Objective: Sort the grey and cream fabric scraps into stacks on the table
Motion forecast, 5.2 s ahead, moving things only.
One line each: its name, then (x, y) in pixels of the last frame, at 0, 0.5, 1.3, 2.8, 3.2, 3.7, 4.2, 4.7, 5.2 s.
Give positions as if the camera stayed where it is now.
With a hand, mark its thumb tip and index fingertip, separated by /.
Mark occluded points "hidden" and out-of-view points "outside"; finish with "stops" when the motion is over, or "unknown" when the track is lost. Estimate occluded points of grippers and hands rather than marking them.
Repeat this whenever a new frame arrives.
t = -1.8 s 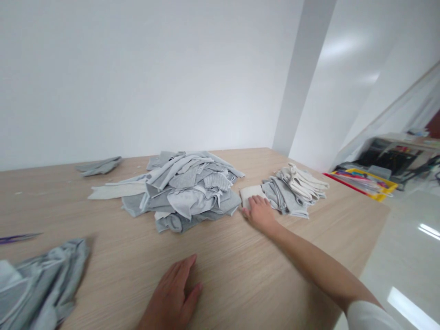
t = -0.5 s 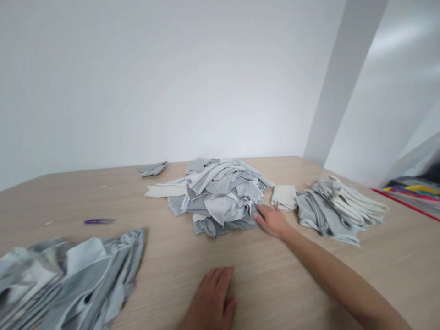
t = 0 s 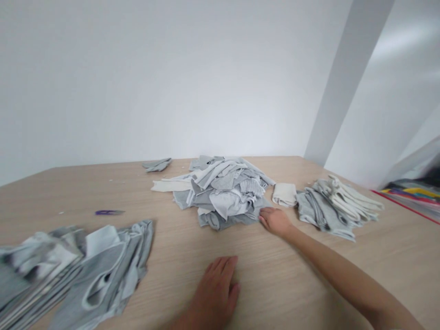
grey ribbed fabric scrap: (249, 187) (249, 187) (258, 230) (242, 295) (239, 312) (251, 326) outside outside outside
plain grey pointed fabric scrap: (258, 209) (256, 208) (236, 241) (238, 246) stops
left hand: (234, 286)/(238, 262) (234, 285)/(238, 262) (235, 280)/(231, 249) (229, 292)/(236, 271) (225, 284)/(236, 283) (230, 299)/(245, 292) (218, 283)/(228, 283) (214, 274)/(222, 271) (228, 287)/(238, 289)
right hand: (260, 217)/(261, 218) (254, 210)/(257, 216) (245, 272)/(253, 282) (256, 305)/(263, 275) (248, 288)/(252, 289) (238, 305)/(245, 289) (238, 293)/(237, 293) (243, 287)/(246, 294) (244, 267)/(250, 284)

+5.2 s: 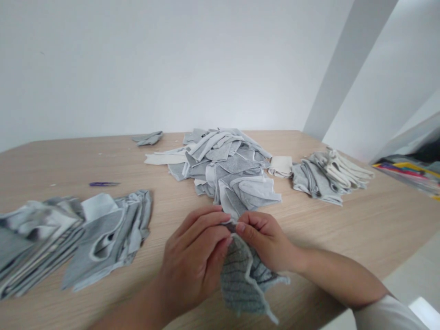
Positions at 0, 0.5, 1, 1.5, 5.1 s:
grey ribbed fabric scrap: (244, 275) (230, 237) (227, 233) (229, 259) (230, 197)
left hand: (221, 238)/(230, 239) (193, 243)/(185, 251) (194, 215)/(184, 225) (235, 255)/(235, 223) (155, 199)/(155, 200)
right hand: (237, 222)/(243, 237) (258, 206)/(261, 216) (253, 243)/(253, 235) (232, 241)/(229, 243) (301, 155)/(305, 166)

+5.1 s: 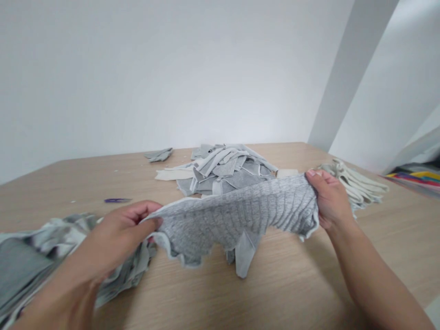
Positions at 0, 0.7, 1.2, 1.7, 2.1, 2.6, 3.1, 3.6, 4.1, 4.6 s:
grey ribbed fabric scrap: (237, 216) (221, 217) (218, 260) (227, 264) (220, 264) (228, 262) (223, 257) (227, 266) (233, 268) (229, 280)
left hand: (167, 218)/(166, 218) (142, 201)/(141, 196) (190, 215)/(188, 216) (235, 256)/(232, 231) (208, 227)/(212, 230) (224, 243)/(232, 248) (222, 246)/(235, 235) (226, 249)/(237, 232) (228, 252)/(238, 235) (221, 248)/(223, 222)
right hand: (306, 172)/(311, 183) (293, 179)/(295, 187) (246, 203)/(258, 228) (224, 231)/(223, 239) (224, 233)/(229, 244) (224, 228)/(219, 236) (220, 260)/(218, 219) (225, 233)/(234, 225) (232, 233)/(229, 240) (225, 238)/(223, 261)

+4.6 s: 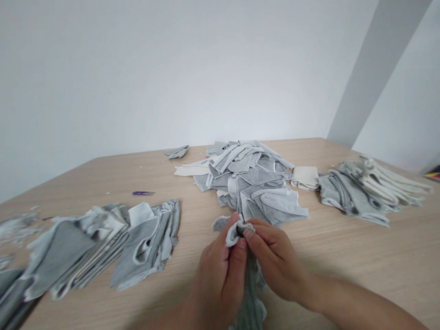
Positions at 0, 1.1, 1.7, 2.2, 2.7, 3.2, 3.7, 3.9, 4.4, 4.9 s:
grey ribbed fabric scrap: (250, 273) (259, 277) (263, 279) (253, 275) (237, 244) (213, 265) outside outside stops
left hand: (241, 242)/(242, 217) (248, 270)/(241, 217) (238, 262)/(252, 231) (226, 259)/(228, 266) (199, 235)/(197, 242) (161, 305)/(183, 287) outside (202, 320)/(215, 308) (223, 292)/(226, 268) (213, 276)/(214, 277)
right hand: (245, 232)/(244, 255) (242, 241)/(246, 254) (259, 249)/(254, 254) (266, 253)/(257, 255) (261, 218)/(258, 221) (261, 280)/(250, 277) outside outside (232, 288)/(233, 276) (239, 282)/(241, 280)

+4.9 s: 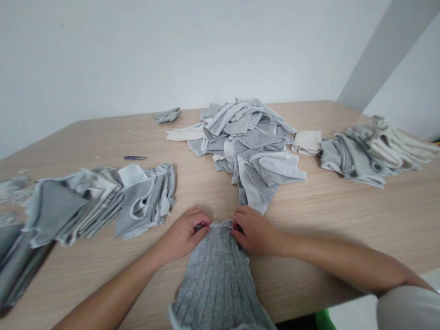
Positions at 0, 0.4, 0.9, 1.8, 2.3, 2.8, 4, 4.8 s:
grey ribbed fabric scrap: (220, 279) (221, 277) (218, 266) (216, 260) (217, 250) (215, 249) (218, 250) (217, 244)
left hand: (209, 228)/(210, 230) (208, 232)/(204, 232) (196, 224)/(194, 227) (202, 220)/(199, 217) (199, 216)/(194, 211) (215, 215)/(208, 206) (203, 240)/(226, 231) (215, 280)/(231, 258)
right hand: (233, 233)/(235, 231) (240, 227)/(241, 229) (249, 214)/(249, 217) (239, 303)/(234, 283) (233, 299)/(235, 277) (231, 300)/(230, 279) (233, 310)/(219, 266) (232, 309)/(222, 276)

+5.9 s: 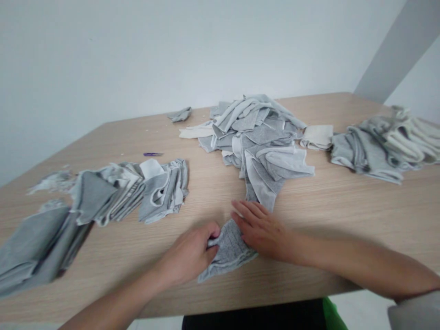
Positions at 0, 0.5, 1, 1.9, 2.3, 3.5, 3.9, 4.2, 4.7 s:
grey ribbed fabric scrap: (230, 247) (227, 239) (229, 226) (321, 175) (392, 93) hidden (318, 128) stops
left hand: (214, 248)/(217, 242) (212, 229)/(209, 230) (211, 202)/(205, 200) (219, 201)/(217, 196) (218, 202)/(216, 196) (214, 206)/(213, 198) unknown
right hand: (244, 232)/(234, 218) (245, 234)/(246, 230) (242, 225)/(249, 219) (326, 167)/(330, 166) (406, 70)/(418, 66) unknown

